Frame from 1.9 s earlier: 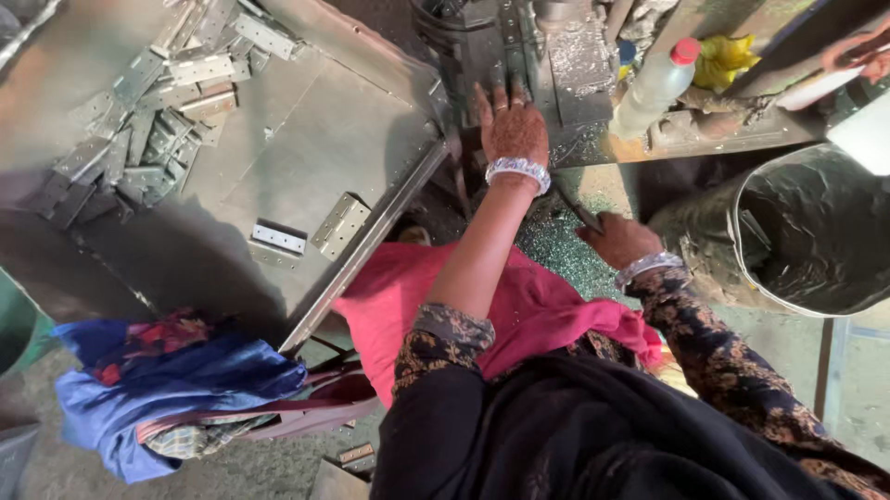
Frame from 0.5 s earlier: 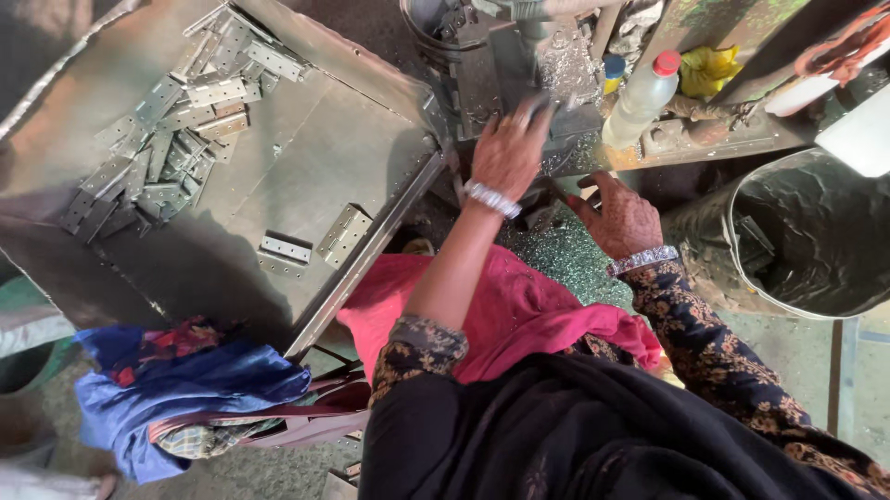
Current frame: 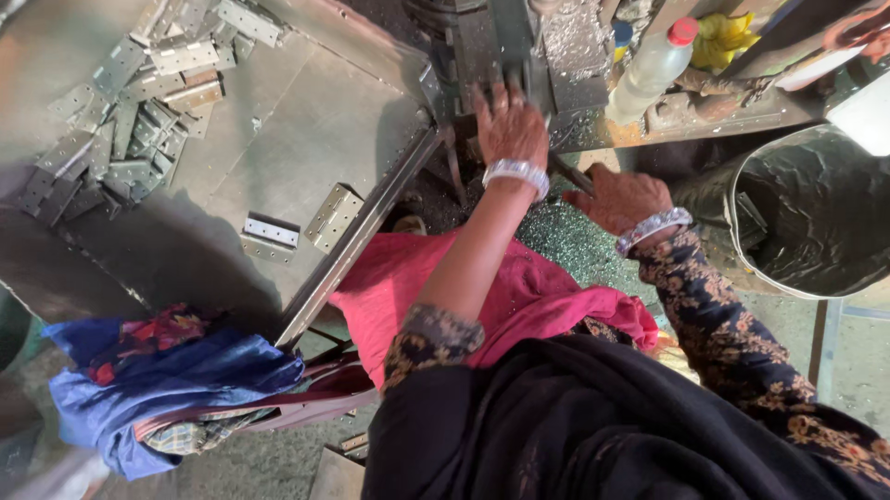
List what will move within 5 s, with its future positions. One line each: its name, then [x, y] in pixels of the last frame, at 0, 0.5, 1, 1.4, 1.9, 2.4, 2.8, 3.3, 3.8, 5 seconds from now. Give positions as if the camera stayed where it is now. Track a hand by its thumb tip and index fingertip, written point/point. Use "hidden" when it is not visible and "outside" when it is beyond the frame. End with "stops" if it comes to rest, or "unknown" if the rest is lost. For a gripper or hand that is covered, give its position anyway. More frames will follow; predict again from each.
bent metal lever handle: [567, 172] [574, 180] [573, 198] [574, 201] [586, 174] [576, 162] [570, 169] [566, 187] [570, 202] [574, 205]
steel butt hinge: [516, 76] [510, 53] [508, 39] [503, 22] [510, 23] [517, 25] [517, 25] [517, 25] hidden hidden
steel butt hinge: [334, 218] [334, 218] [334, 218] [334, 218] [338, 189] [365, 180] [346, 180] [526, 97] [508, 68] [508, 25]
left hand: [532, 123]/[523, 120] [534, 98]/[527, 94] [524, 85]/[519, 68] [525, 72]/[517, 58] [360, 193]/[329, 171] [357, 179]/[344, 165] [352, 177]/[335, 154] [545, 137]/[527, 104] [536, 109]/[521, 98] [523, 78]/[517, 62]
right hand: [569, 196]/[602, 190] [582, 211]/[610, 215] [575, 221]/[593, 229] [576, 219]/[595, 224] [605, 170]/[619, 159] [587, 172]/[610, 160] [577, 182]/[591, 169] [561, 211]/[589, 194] [573, 217]/[595, 219] [575, 232]/[596, 230]

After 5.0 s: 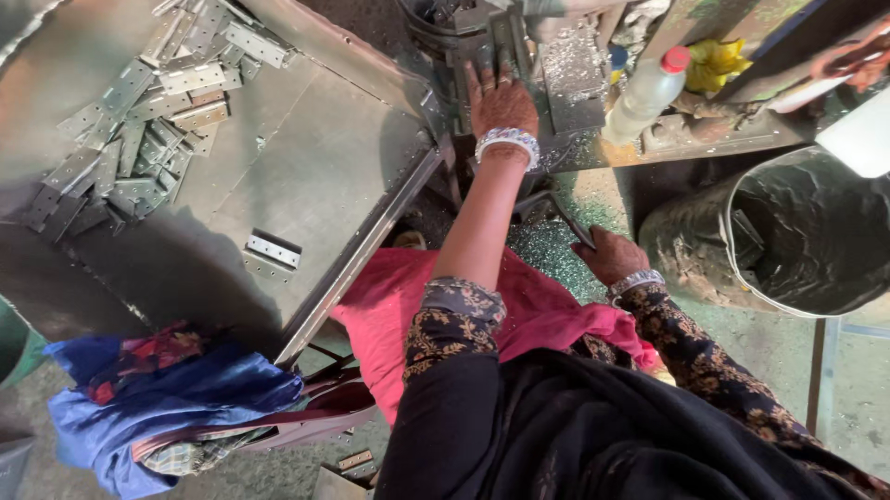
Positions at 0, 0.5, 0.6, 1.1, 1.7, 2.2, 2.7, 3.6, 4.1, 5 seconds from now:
bent metal lever handle: [572, 222] [560, 191] [559, 191] [568, 196] [567, 225] [566, 221] [569, 207] [595, 173] [628, 180] [588, 177]
steel butt hinge: [506, 49] [521, 99] [528, 116] [528, 88] [515, 90] [511, 75] [509, 55] [514, 48] stops
shiny steel butt hinge: [271, 257] [271, 257] [271, 257] [271, 257] [271, 257] [271, 257] [271, 257] [321, 199] [437, 192] hidden
bunch of steel hinges: [146, 176] [146, 176] [146, 176] [146, 176] [146, 176] [146, 176] [146, 176] [146, 176] [152, 155] [353, 203]
left hand: [521, 99]/[515, 84] [516, 128]/[514, 113] [520, 140]/[519, 126] [539, 107]/[526, 99] [534, 131]/[513, 109] [522, 123]/[514, 111] [523, 107]/[516, 91] [355, 206]/[341, 208] [185, 159]/[135, 157] [336, 211]/[333, 183]
right hand: [573, 249]/[594, 246] [566, 223]/[592, 204] [565, 222]/[593, 204] [565, 223]/[592, 207] [566, 247]/[583, 248] [563, 239]/[582, 238] [572, 231]/[595, 231] [619, 196]/[640, 178] unknown

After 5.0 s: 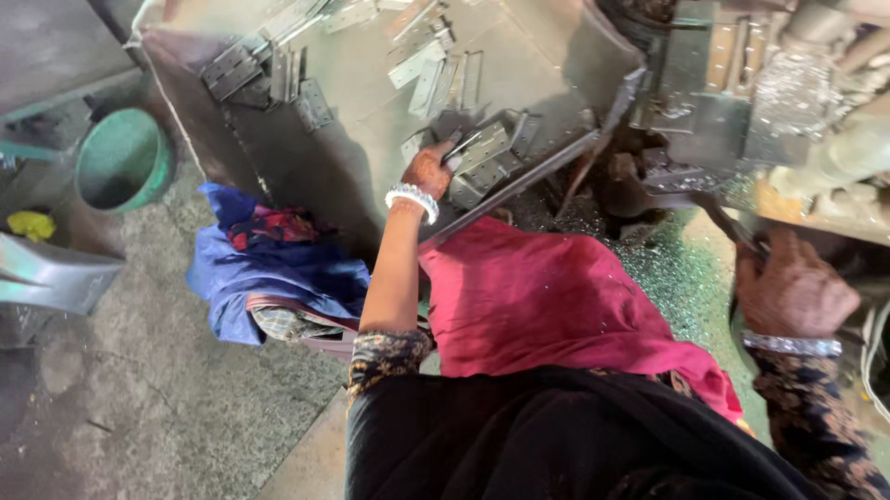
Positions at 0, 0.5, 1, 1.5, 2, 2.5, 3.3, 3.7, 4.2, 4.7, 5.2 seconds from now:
bent metal lever handle: [720, 219] [685, 235] [681, 233] [676, 254] [676, 256] [685, 242] [685, 241] [687, 226] [695, 237] [690, 244] [686, 253]
steel butt hinge: hidden [667, 118] [685, 126] [678, 106] [683, 102] [686, 82] [690, 71] [692, 108] [712, 103] [686, 104] [686, 89]
left hand: [447, 162]/[455, 134] [643, 142]/[659, 121] [673, 144]/[666, 123] [687, 149]/[674, 129] [681, 151]/[682, 128] [681, 139]/[684, 119] [686, 114]/[686, 96] [681, 158]/[672, 133] [709, 139]/[700, 134] [699, 147]/[682, 130] [700, 129]/[690, 111]
right hand: [742, 253]/[775, 259] [681, 264]/[714, 250] [667, 264]/[702, 253] [671, 274]/[695, 283] [673, 276]/[696, 287] [678, 275]/[696, 287] [682, 275]/[704, 289] [688, 265]/[721, 263] [681, 261]/[715, 253] [678, 273]/[705, 281] [680, 274]/[705, 288]

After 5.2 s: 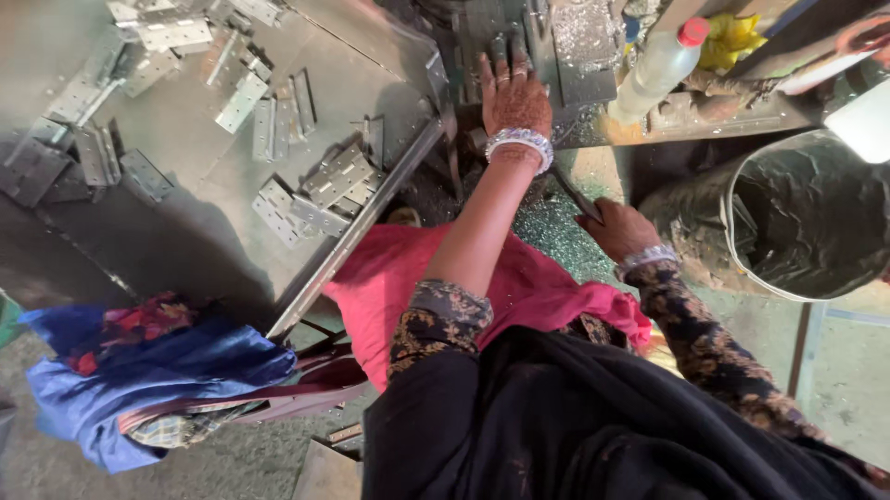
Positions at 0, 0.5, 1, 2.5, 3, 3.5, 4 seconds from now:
bent metal lever handle: [576, 194] [574, 194] [574, 178] [577, 177] [568, 185] [570, 199] [575, 175]
steel butt hinge: [515, 49] [514, 41] [510, 29] [522, 26] [522, 26] hidden hidden
steel butt hinge: [335, 175] [335, 175] [335, 175] [370, 136] [521, 90] [513, 66] [510, 38]
left hand: [541, 82]/[529, 67] [529, 91]/[524, 85] [525, 81]/[522, 66] [365, 147]/[366, 131] [545, 124]/[519, 119] [538, 96]/[521, 85] [530, 90]/[524, 79]
right hand: [577, 216]/[601, 219] [577, 213]/[600, 215] [578, 210]/[600, 214] [577, 202]/[601, 181] [571, 211]/[595, 195] [571, 215]/[594, 214] [579, 210]/[603, 212]

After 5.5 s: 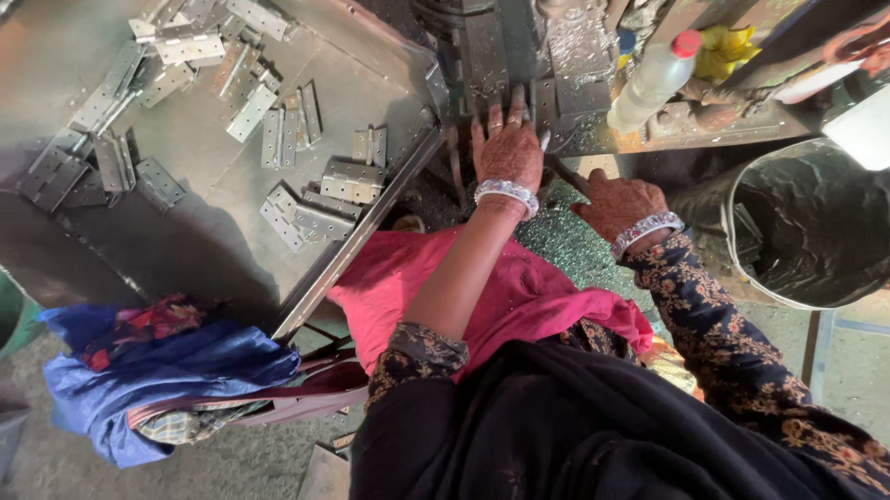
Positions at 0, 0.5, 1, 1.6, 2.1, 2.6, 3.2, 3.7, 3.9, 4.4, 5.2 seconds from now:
bent metal lever handle: [569, 176] [577, 205] [579, 186] [579, 210] [583, 200] [577, 197] [573, 173] [577, 217] [580, 193] [578, 194] [570, 178]
steel butt hinge: [535, 103] [517, 75] [512, 42] [514, 40] hidden hidden hidden hidden hidden hidden hidden
steel butt hinge: [353, 182] [353, 182] [353, 182] [353, 182] [366, 179] [373, 163] [513, 78] [518, 74] [514, 68] [509, 44] [524, 86]
left hand: [545, 130]/[533, 131] [546, 105]/[535, 99] [531, 91]/[528, 87] [533, 75]/[532, 54] [370, 173]/[336, 157] [373, 160]/[364, 137] [541, 112]/[530, 104] [547, 113]/[530, 101] [544, 104]/[530, 94] [538, 91]/[527, 82] [545, 130]/[527, 97]
right hand: [570, 207]/[601, 188] [580, 224]/[603, 222] [582, 219]/[608, 223] [581, 228]/[604, 229] [587, 225]/[611, 220] [578, 224]/[600, 220] [568, 197]/[605, 190] [573, 229]/[597, 228] [579, 221]/[604, 221] [584, 221]/[603, 223] [576, 199]/[604, 191]

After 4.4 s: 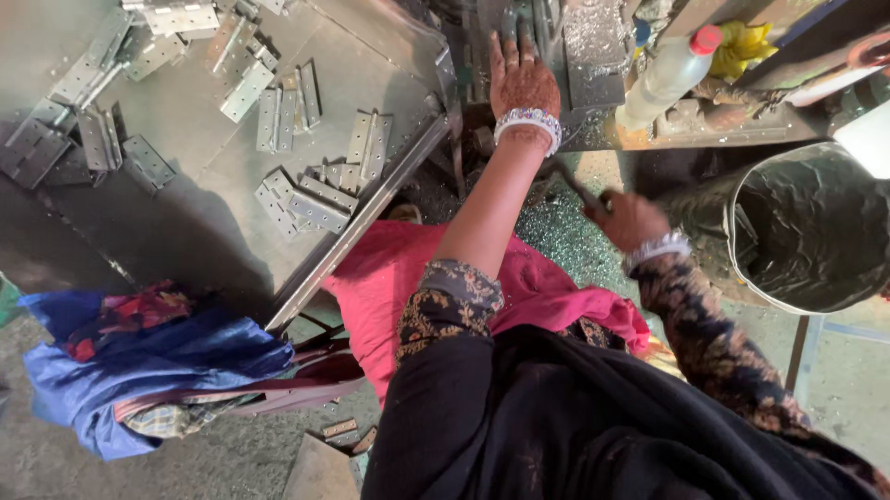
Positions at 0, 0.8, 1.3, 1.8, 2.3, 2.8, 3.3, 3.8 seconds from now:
steel butt hinge: [519, 31] [532, 75] [539, 74] [532, 72] [527, 57] [531, 43] [528, 30] [530, 28]
left hand: [544, 81]/[532, 72] [549, 123]/[533, 88] [560, 95]/[545, 90] [552, 111]/[540, 115] [552, 105]/[540, 85] [544, 99]/[538, 97] [539, 84]/[538, 66] [543, 74]/[538, 55]
right hand: [584, 216]/[602, 218] [578, 194]/[606, 186] [574, 190]/[594, 177] [573, 200]/[602, 188] [578, 218]/[602, 219] [580, 210]/[602, 216] [582, 214]/[604, 216] [577, 219]/[600, 223]

